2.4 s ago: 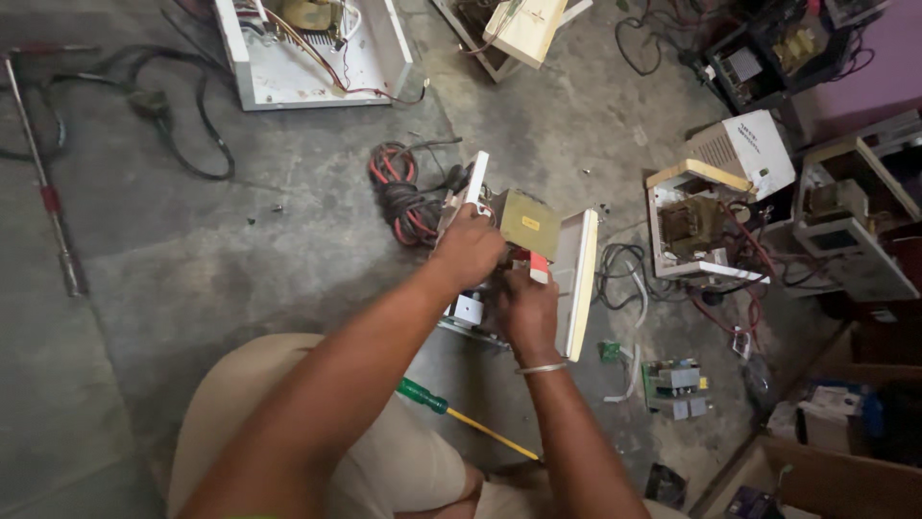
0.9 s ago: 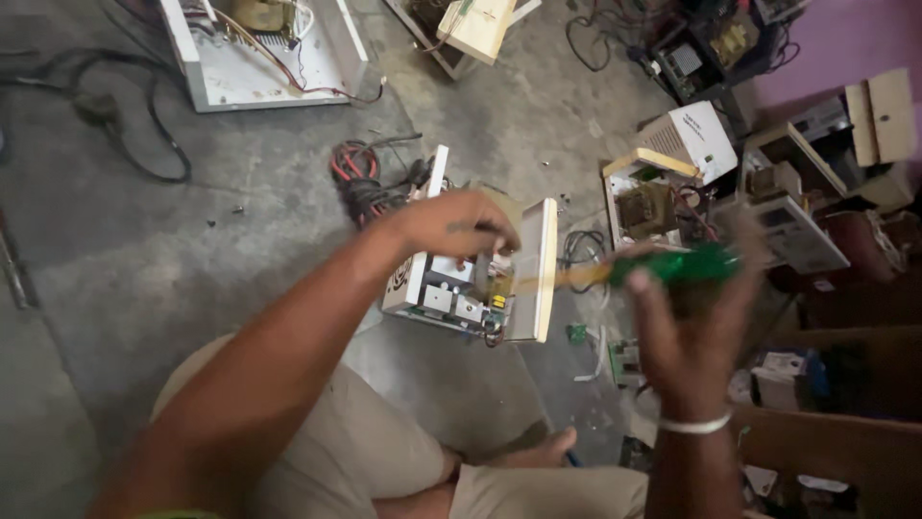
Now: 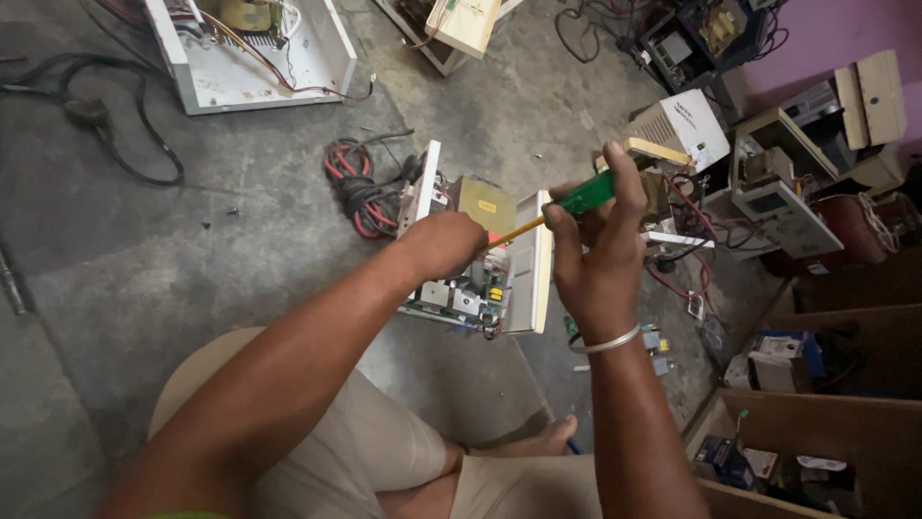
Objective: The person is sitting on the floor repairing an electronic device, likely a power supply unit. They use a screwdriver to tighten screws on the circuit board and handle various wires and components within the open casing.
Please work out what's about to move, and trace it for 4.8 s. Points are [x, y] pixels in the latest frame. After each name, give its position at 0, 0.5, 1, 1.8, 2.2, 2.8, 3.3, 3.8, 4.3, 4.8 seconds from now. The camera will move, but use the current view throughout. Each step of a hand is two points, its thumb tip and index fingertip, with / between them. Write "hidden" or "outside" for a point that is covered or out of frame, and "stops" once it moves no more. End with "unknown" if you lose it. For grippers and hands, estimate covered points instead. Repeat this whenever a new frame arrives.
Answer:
green-handled screwdriver with yellow shaft: [553, 215] [560, 210] [564, 195] [564, 199] [565, 204] [563, 205] [550, 216] stops
left hand: [473, 252]/[473, 250] [492, 238]/[494, 230] [534, 232]/[525, 222] [513, 241]/[520, 223] [515, 238]/[510, 233] [522, 237]/[509, 234] [451, 247]/[454, 239] [450, 251]/[459, 257] [452, 251]/[460, 256] [445, 248]/[455, 248]
right hand: [551, 207]/[617, 150] [577, 193]/[625, 148] [543, 203]/[557, 171] [531, 209]/[548, 160] [529, 208]/[551, 164] [534, 210]/[559, 169] [567, 199]/[574, 156] [573, 198]/[591, 162] [573, 184]/[591, 167] [601, 167]/[583, 192]

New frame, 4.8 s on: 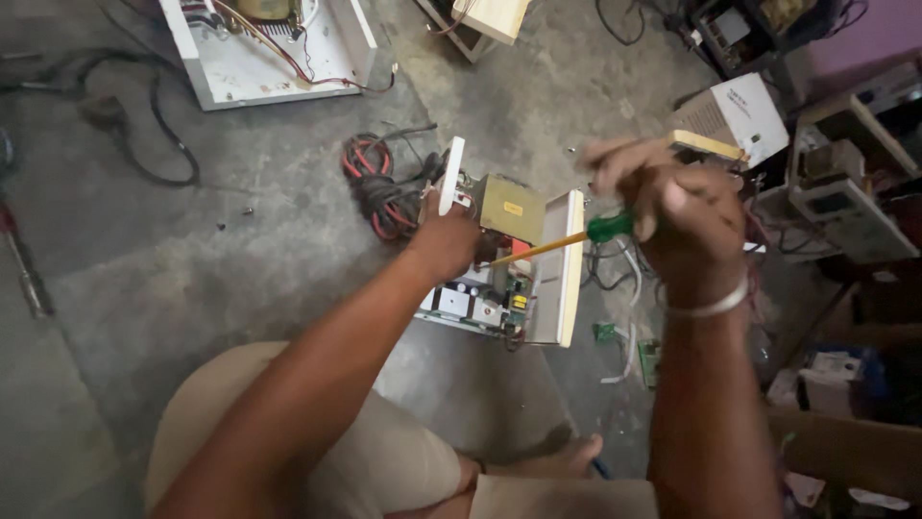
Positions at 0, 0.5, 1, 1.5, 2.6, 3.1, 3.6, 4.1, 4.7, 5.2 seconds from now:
green-handled screwdriver with yellow shaft: [591, 234] [569, 234] [571, 247] [582, 248] hidden [456, 463] stops
red-sleeved metal connector strip: [520, 252] [520, 252] [520, 252] [520, 252] [520, 252] [493, 283] [475, 284] [466, 289] [460, 293] [456, 297]
left hand: [469, 249]/[480, 250] [466, 249]/[478, 259] [479, 247]/[479, 251] [473, 246]/[479, 254] [238, 185]/[233, 179] [287, 226]/[291, 221] [420, 303]/[427, 285] [434, 307]/[437, 298] [437, 301]/[445, 302] [436, 305]/[444, 304]
right hand: [656, 192]/[631, 218] [705, 153]/[648, 183] [722, 186]/[660, 236] [707, 194]/[668, 234] [403, 376]/[414, 361] [499, 303]/[497, 277] [478, 317]/[477, 284] [462, 316]/[469, 282] [467, 312]/[465, 290] [467, 308]/[462, 291]

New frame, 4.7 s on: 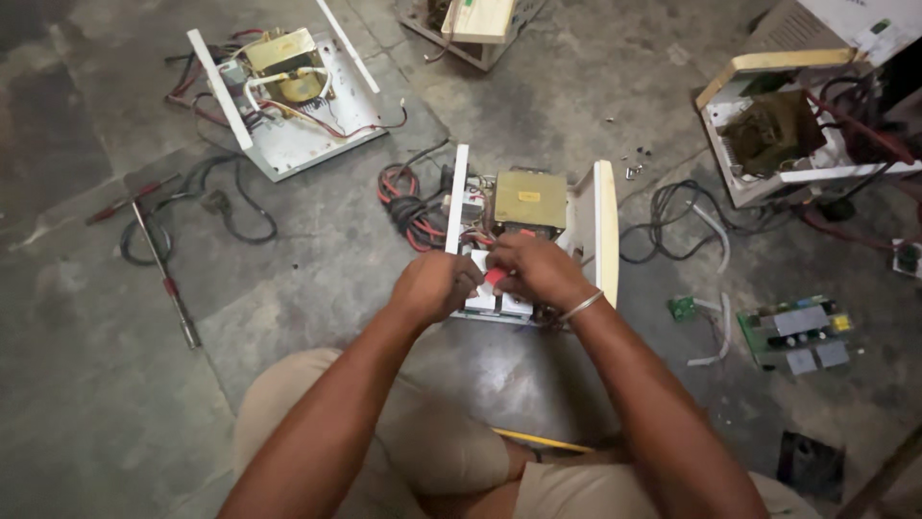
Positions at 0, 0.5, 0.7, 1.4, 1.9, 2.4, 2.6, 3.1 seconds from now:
red-sleeved metal connector strip: [497, 272] [496, 277] [497, 275] [495, 277] [495, 277] [492, 279] [489, 279] [508, 253]
left hand: [464, 281]/[476, 282] [467, 286]/[477, 284] [467, 281]/[477, 282] [472, 294]/[472, 298] [471, 297]/[472, 300] [489, 303]/[480, 305] [479, 299]/[480, 291] [455, 266]/[458, 261]
right hand: [501, 288]/[493, 267] [501, 284]/[492, 269] [500, 285]/[492, 271] [500, 283]/[493, 272] [507, 289]/[493, 270] [502, 289]/[493, 281] [498, 287]/[490, 282] [515, 253]/[532, 228]

